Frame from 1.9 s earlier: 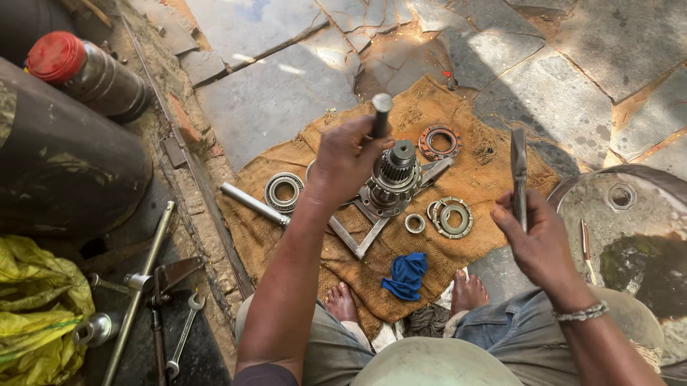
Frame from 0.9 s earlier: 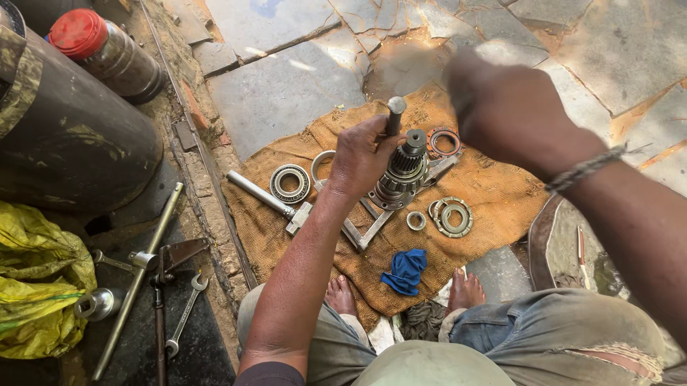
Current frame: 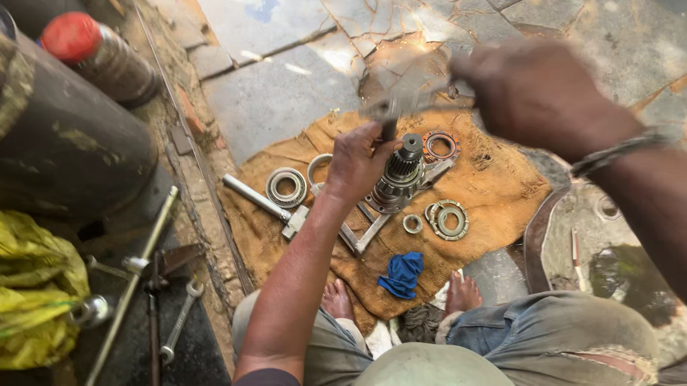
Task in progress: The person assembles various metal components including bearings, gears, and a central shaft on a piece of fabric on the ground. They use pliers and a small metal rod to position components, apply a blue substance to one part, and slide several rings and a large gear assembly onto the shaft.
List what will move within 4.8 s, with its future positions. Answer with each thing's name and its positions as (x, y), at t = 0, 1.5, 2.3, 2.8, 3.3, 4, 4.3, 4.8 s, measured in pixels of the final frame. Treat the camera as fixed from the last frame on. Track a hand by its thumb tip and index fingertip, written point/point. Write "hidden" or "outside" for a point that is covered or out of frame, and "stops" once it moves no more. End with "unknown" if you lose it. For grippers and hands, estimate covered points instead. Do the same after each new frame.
metal punch rod: (389, 127) (386, 127) (439, 120) (432, 113) (442, 109) (440, 100) (443, 102) (444, 104)
steel pliers: (421, 99) (431, 100) (481, 245) (471, 239) (487, 232) (548, 142) (530, 91) (519, 69)
left hand: (399, 142)/(389, 134) (396, 144)/(389, 134) (450, 133)/(437, 126) (441, 129)/(432, 119) (448, 124)/(438, 115) (446, 117)/(432, 115) stops
right hand: (486, 79)/(466, 75) (477, 118)/(472, 99) (493, 269)/(465, 260) (475, 270)/(471, 267) (507, 245)/(494, 262) (527, 204)/(541, 190) (541, 147)/(566, 127) (542, 110)/(568, 98)

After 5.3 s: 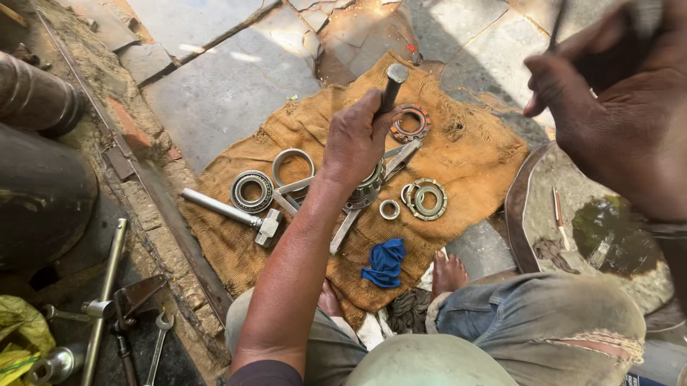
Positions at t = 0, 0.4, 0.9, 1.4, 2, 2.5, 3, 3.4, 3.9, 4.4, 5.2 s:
metal punch rod: (391, 93) (389, 90) (389, 94) (401, 104) (301, 130) (316, 123) (326, 118) (318, 116) stops
steel pliers: (569, 21) (560, 20) (430, 76) (516, 215) (457, 249) (490, 179) (450, 147) (421, 147) hidden hidden (368, 79)
left hand: (395, 111)/(378, 111) (397, 109)/(381, 109) (395, 113)/(385, 107) (405, 119)/(400, 102) (319, 136)/(309, 117) (331, 139)/(322, 123) (337, 138)/(320, 131) stops
right hand: (524, 65)/(555, 42) (513, 49)/(545, 46) (476, 118)/(498, 101) (475, 243)/(476, 230) (453, 277)/(450, 266) (482, 227)/(498, 208) (456, 173)/(463, 163) (444, 182)/(441, 167) (421, 106)/(420, 89) (404, 95)/(390, 79) (420, 106)/(409, 98)

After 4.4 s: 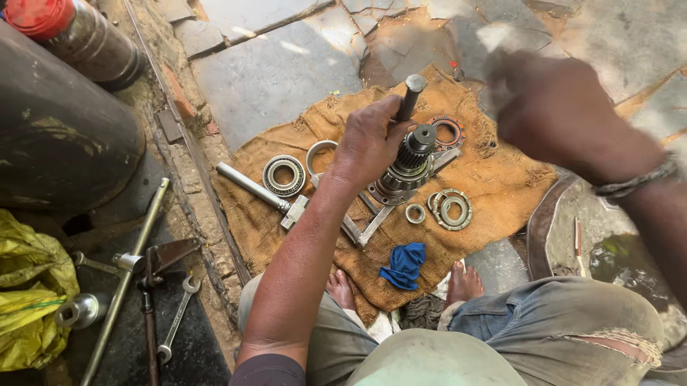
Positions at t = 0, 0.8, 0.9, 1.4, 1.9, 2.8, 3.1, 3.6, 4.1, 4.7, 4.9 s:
metal punch rod: (409, 102) (404, 104) (398, 116) (415, 121) (449, 112) (441, 102) (475, 114) (445, 99) (462, 106) stops
steel pliers: hidden (461, 74) (425, 102) (552, 85) (536, 206) (496, 219) (491, 220) (519, 184) (512, 147) (502, 93) (527, 87)
left hand: (413, 125)/(399, 115) (412, 123)/(398, 116) (411, 125)/(406, 111) (423, 136)/(410, 126) (459, 126)/(447, 121) (452, 110)/(447, 100) (482, 130)/(481, 112) (456, 119)/(446, 116) (469, 127)/(456, 119) (471, 127)/(462, 116) (471, 127)/(457, 119)
right hand: (502, 89)/(492, 73) (505, 105)/(498, 95) (502, 99)/(493, 89) (546, 126)/(563, 118) (514, 238)/(520, 236) (493, 249)/(503, 243) (491, 250)/(504, 238) (519, 206)/(534, 203) (563, 138)/(571, 121) (564, 129)/(559, 113) (653, 60)/(636, 66)

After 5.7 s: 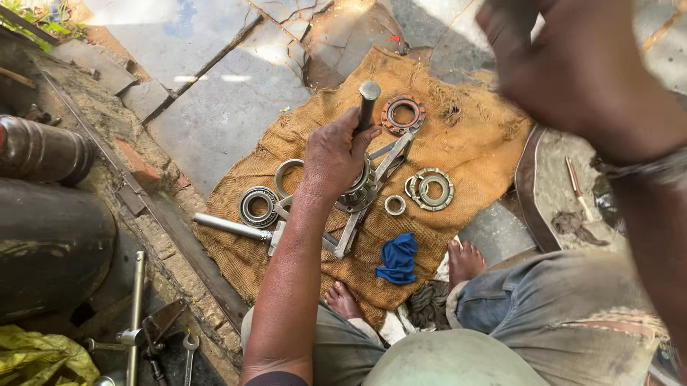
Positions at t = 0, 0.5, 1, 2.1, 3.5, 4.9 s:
metal punch rod: (366, 110) (359, 116) (326, 106) (311, 144) (320, 146) (349, 112)
steel pliers: (515, 16) (477, 149) (470, 202) (420, 95) (427, 154) (619, 207)
left hand: (378, 130)/(365, 126) (375, 131)/(365, 123) (353, 117)/(349, 100) (327, 163)/(309, 153) (332, 166)/(318, 157) (366, 129)/(349, 124)
right hand: (499, 28)/(490, 34) (459, 190)/(463, 182) (448, 232)/(453, 230) (427, 157)/(426, 126) (426, 187)/(439, 178) (589, 238)/(571, 238)

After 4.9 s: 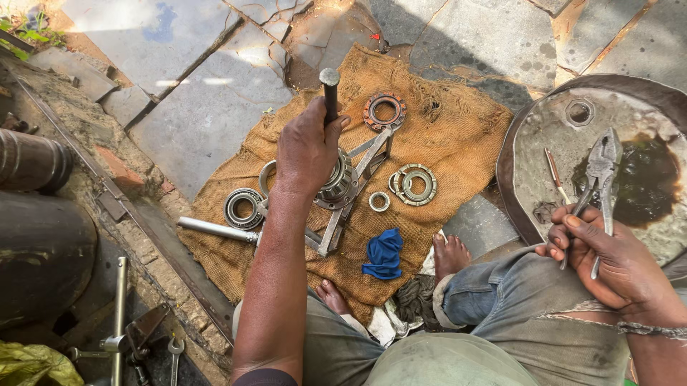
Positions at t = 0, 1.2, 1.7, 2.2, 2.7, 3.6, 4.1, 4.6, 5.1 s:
metal punch rod: (331, 103) (351, 99) (351, 98) (352, 102) (244, 116) (280, 139) (283, 134) (289, 132) (306, 127)
steel pliers: (599, 188) (399, 38) (469, 16) (453, 120) (459, 220) (432, 210) (438, 203) (444, 196) (451, 188)
left hand: (348, 119)/(332, 115) (357, 121)/(346, 117) (359, 118)/(346, 115) (363, 120)/(346, 119) (274, 122)/(270, 119) (297, 156)/(286, 146) (300, 154)/(289, 147) (304, 152)/(293, 143) (325, 152)/(315, 146)
right hand: (571, 220)/(556, 221) (463, 70)/(445, 46) (465, 41)/(450, 23) (449, 162)/(455, 159) (457, 260)/(460, 257) (432, 244)/(448, 239) (349, 107)/(338, 76) (367, 108)/(348, 83) (450, 225)/(458, 217)

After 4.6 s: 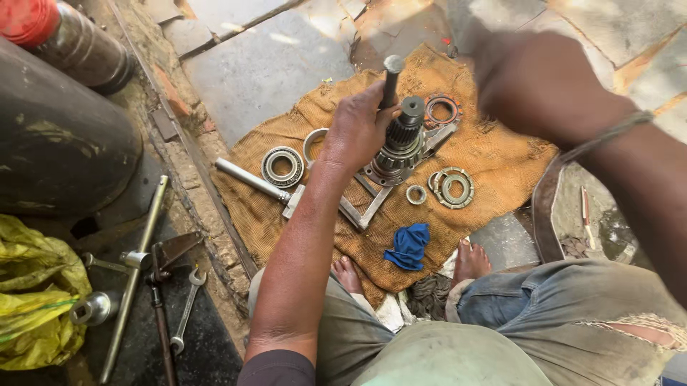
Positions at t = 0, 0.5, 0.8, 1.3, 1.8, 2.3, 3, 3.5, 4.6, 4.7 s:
metal punch rod: (390, 86) (419, 81) (422, 81) (434, 71) (432, 73) (435, 76) (429, 78) (428, 57) (356, 254) (351, 249)
steel pliers: (500, 191) (510, 185) (502, 216) (480, 218) (508, 150) (480, 72) (506, 39) (495, 198) (362, 256) (359, 260)
left hand: (397, 109)/(389, 97) (429, 110)/(419, 102) (434, 98)/(428, 92) (441, 95)/(430, 85) (442, 93)/(429, 88) (443, 99)/(444, 90) (437, 97)/(431, 90) (462, 82)/(460, 75) (362, 234)/(361, 241) (358, 234)/(358, 241)
right hand: (486, 77)/(478, 48) (500, 219)/(508, 214) (491, 250)/(496, 247) (478, 247)/(490, 246) (528, 194)/(532, 171) (556, 83)/(555, 66) (528, 93)/(532, 85) (473, 219)/(477, 226) (397, 250)/(396, 262) (419, 222)/(419, 220)

